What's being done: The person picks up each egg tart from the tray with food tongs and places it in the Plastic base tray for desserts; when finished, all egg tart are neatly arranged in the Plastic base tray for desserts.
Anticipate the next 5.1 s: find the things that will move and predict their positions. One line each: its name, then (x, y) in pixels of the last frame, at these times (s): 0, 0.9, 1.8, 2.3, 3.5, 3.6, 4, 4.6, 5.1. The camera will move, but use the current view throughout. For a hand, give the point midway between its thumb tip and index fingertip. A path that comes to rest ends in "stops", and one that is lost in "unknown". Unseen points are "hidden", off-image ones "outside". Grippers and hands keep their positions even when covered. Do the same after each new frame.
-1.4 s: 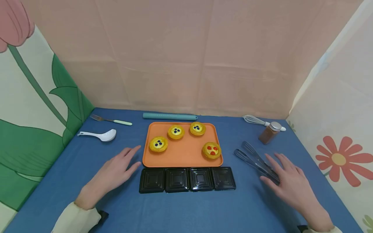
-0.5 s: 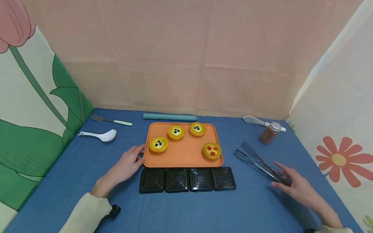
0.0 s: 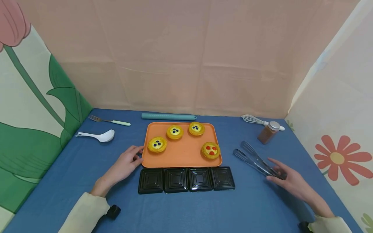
metal food tongs: (259, 162) (260, 162) (248, 163) (242, 163) (237, 161) (237, 161) (242, 164) (249, 178) (255, 189)
egg tart with red strawberries: (210, 151) (210, 151) (210, 151) (210, 151) (209, 150) (209, 150) (212, 150) (216, 160) (221, 170)
right hand: (264, 168) (264, 167) (251, 169) (246, 168) (242, 167) (242, 167) (246, 170) (255, 185) (262, 198)

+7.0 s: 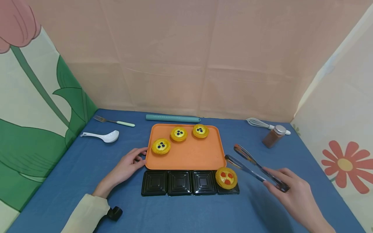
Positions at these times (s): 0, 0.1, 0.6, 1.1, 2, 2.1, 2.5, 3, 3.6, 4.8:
metal food tongs: (257, 170) (254, 166) (240, 157) (229, 149) (221, 141) (221, 141) (221, 141) (222, 142) (227, 149) (237, 188)
egg tart with blueberries: (200, 131) (200, 131) (200, 131) (200, 131) (200, 131) (200, 131) (200, 131) (200, 133) (201, 138) (203, 172)
right hand: (259, 175) (256, 172) (242, 163) (233, 155) (227, 148) (226, 147) (225, 146) (226, 148) (230, 155) (243, 194)

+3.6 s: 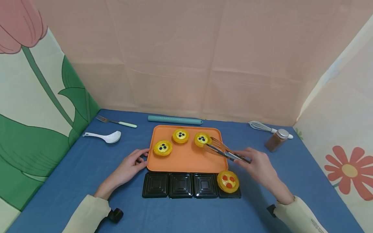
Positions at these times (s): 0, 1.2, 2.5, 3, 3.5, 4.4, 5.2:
metal food tongs: (228, 152) (239, 192) (239, 196) (241, 197) (241, 185) (216, 159) (207, 148)
egg tart with blueberries: (203, 140) (205, 174) (204, 181) (206, 183) stops
right hand: (231, 158) (244, 197) (242, 204) (244, 203) (244, 191) (221, 164) (211, 153)

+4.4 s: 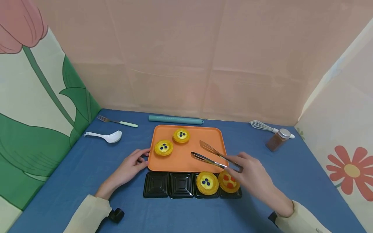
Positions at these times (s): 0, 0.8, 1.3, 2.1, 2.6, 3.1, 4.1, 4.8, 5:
metal food tongs: (217, 159) (208, 148) (205, 145) (202, 143) (203, 144) (208, 147) (213, 181) (212, 188) (212, 189)
egg tart with blueberries: (181, 136) (181, 136) (181, 136) (181, 136) (182, 137) (185, 139) (182, 170) (179, 179) (179, 180)
right hand: (222, 164) (212, 153) (209, 149) (207, 147) (207, 148) (212, 153) (218, 187) (218, 195) (218, 195)

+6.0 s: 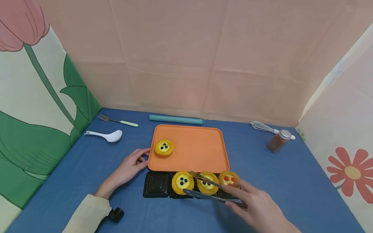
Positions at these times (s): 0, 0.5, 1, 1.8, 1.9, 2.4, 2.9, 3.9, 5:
metal food tongs: (214, 191) (211, 177) (203, 161) (196, 157) (196, 157) (192, 154) (190, 153) (191, 154) (192, 171)
egg tart with blueberries: (164, 148) (164, 148) (164, 148) (164, 148) (164, 148) (164, 148) (164, 148) (165, 149) (160, 165)
right hand: (220, 197) (216, 183) (209, 166) (200, 160) (200, 160) (196, 158) (193, 157) (194, 158) (199, 175)

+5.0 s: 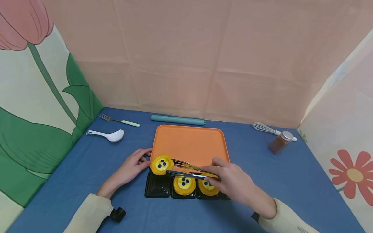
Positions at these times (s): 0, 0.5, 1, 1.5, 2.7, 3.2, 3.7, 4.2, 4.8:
metal food tongs: (194, 172) (192, 181) (188, 183) (188, 184) (208, 173) (229, 165) (252, 161) (260, 163) (259, 165)
egg tart with blueberries: (162, 165) (158, 176) (156, 179) (156, 181) (160, 183) stops
right hand: (201, 176) (197, 183) (195, 186) (196, 187) (213, 179) (234, 171) (255, 168) (264, 171) (264, 175)

